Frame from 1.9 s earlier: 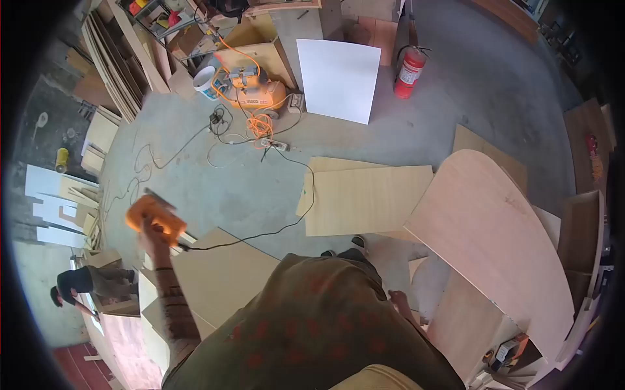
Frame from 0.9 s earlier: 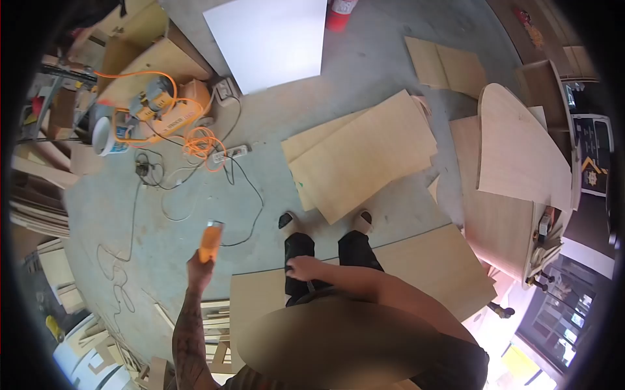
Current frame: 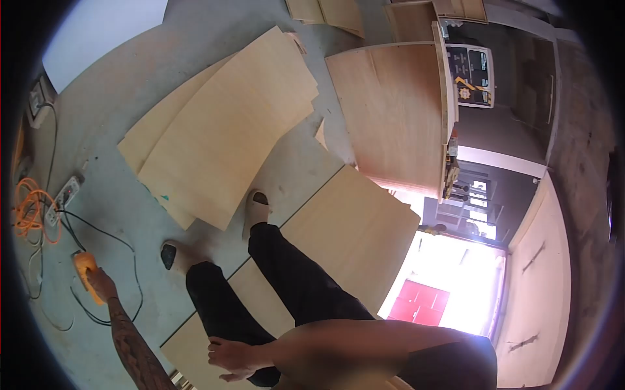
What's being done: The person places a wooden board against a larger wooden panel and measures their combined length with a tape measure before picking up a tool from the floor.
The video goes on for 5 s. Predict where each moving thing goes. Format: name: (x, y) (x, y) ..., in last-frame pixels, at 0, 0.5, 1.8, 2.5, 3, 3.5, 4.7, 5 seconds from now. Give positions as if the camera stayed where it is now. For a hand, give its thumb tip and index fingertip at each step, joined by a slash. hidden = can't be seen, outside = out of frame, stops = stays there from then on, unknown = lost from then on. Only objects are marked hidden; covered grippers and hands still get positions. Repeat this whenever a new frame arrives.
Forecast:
orange corded jigsaw: (87, 270) (95, 259) (291, 313) hidden hidden hidden hidden hidden
long plywood panel with a rounded corner: (449, 88) (449, 88) (449, 88) (459, 103) (456, 88) (454, 93) (453, 96) (458, 97)
left hand: (98, 266)/(87, 266) (108, 251)/(99, 255) (292, 279)/(284, 269) (459, 58)/(444, 41) (433, 32)/(424, 23) (435, 46)/(429, 39) (442, 61)/(439, 56) (445, 61)/(442, 57)
right hand: (224, 376)/(219, 363) (225, 373)/(220, 361) (406, 172)/(386, 174) (442, 148)/(424, 151) (439, 137)/(428, 147) (440, 130)/(433, 139) (442, 125)/(435, 131) (450, 123)/(444, 128)

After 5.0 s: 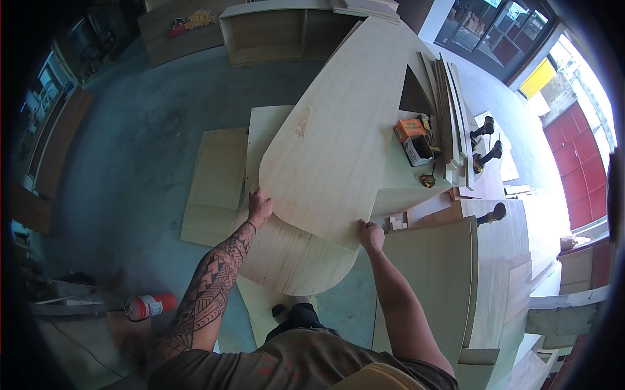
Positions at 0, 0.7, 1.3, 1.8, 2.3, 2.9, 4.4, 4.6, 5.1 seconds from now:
rectangular plywood board: (220, 168) (220, 168) (220, 168) (220, 168) (220, 168) (210, 169) (213, 243) (213, 237) (222, 241)
left hand: (269, 199)/(263, 195) (274, 208)/(267, 192) (260, 258)/(259, 235) (212, 238)/(212, 241) (233, 211)/(232, 214) (215, 187)/(218, 187) (191, 315)/(205, 319) (198, 315)/(208, 317) (218, 325)/(224, 322)
right hand: (361, 220)/(365, 229) (369, 201)/(374, 210) (356, 207)/(373, 208) (281, 211)/(306, 204) (310, 235)/(328, 222) (286, 220)/(307, 211) (284, 246)/(307, 232) (282, 240)/(296, 216) (283, 241)/(294, 214)

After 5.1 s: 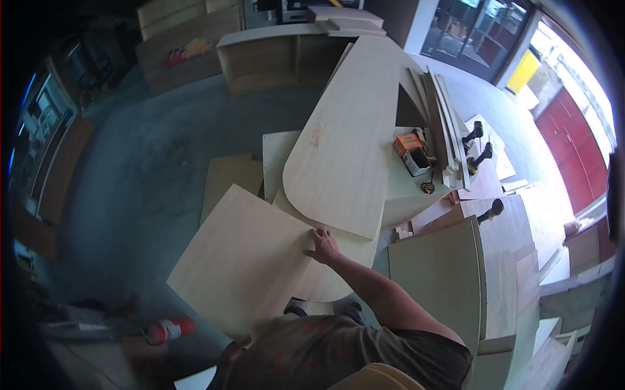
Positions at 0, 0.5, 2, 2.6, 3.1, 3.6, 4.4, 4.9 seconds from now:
rectangular plywood board: (246, 260) (300, 293) (292, 283) (287, 280) (286, 282) (280, 280) stops
yellow and black tape measure: (428, 187) (428, 187) (428, 187) (428, 187) (428, 187) (428, 187) (427, 191) (380, 290)
left hand: (247, 340)/(251, 338) (320, 363)/(318, 360) (318, 351)/(308, 348) (325, 354)/(312, 348) (308, 361)/(319, 355) (351, 346)/(349, 346) (391, 289)/(382, 286) (380, 296)/(370, 286)
right hand: (305, 255)/(313, 230) (365, 274)/(367, 250) (367, 249)/(370, 241) (366, 247)/(367, 241) (399, 319)/(401, 317) (421, 231)/(426, 223) (424, 196)/(427, 188) (385, 301)/(372, 288)

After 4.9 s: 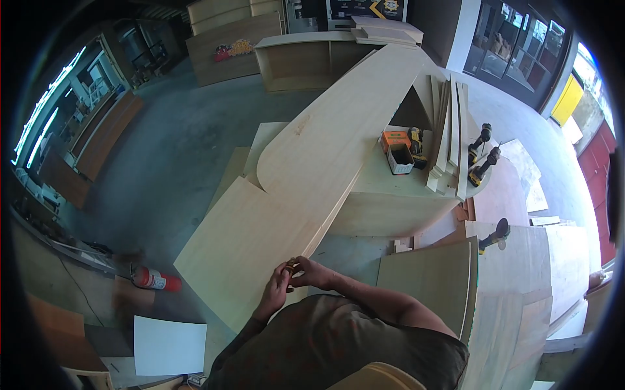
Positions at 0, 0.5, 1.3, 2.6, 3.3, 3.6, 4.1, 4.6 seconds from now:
yellow and black tape measure: (292, 268) (243, 316) (252, 310) (228, 332) (251, 296) (252, 300) (227, 336) (239, 306)
left hand: (286, 273)/(287, 263) (246, 317)/(247, 309) (253, 310)/(255, 310) (234, 330)/(236, 331) (257, 293)/(255, 292) (257, 296)/(259, 300) (232, 335)/(234, 334) (245, 304)/(244, 302)
right hand: (292, 281)/(288, 265) (292, 275)/(290, 272) (269, 281)/(268, 287) (290, 240)/(288, 245) (295, 239)/(292, 242) (300, 229)/(298, 232) (322, 201)/(321, 203) (313, 215)/(313, 217)

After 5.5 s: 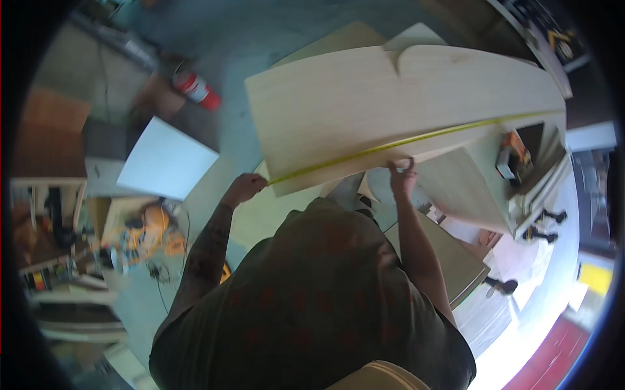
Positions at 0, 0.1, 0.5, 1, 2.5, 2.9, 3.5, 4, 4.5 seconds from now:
yellow and black tape measure: (258, 183) (256, 186) (258, 184) (258, 184) (234, 194) stops
left hand: (265, 183)/(264, 185) (263, 184)/(262, 186) (263, 183)/(263, 183) (263, 183)/(264, 184) (237, 192)/(238, 193) stops

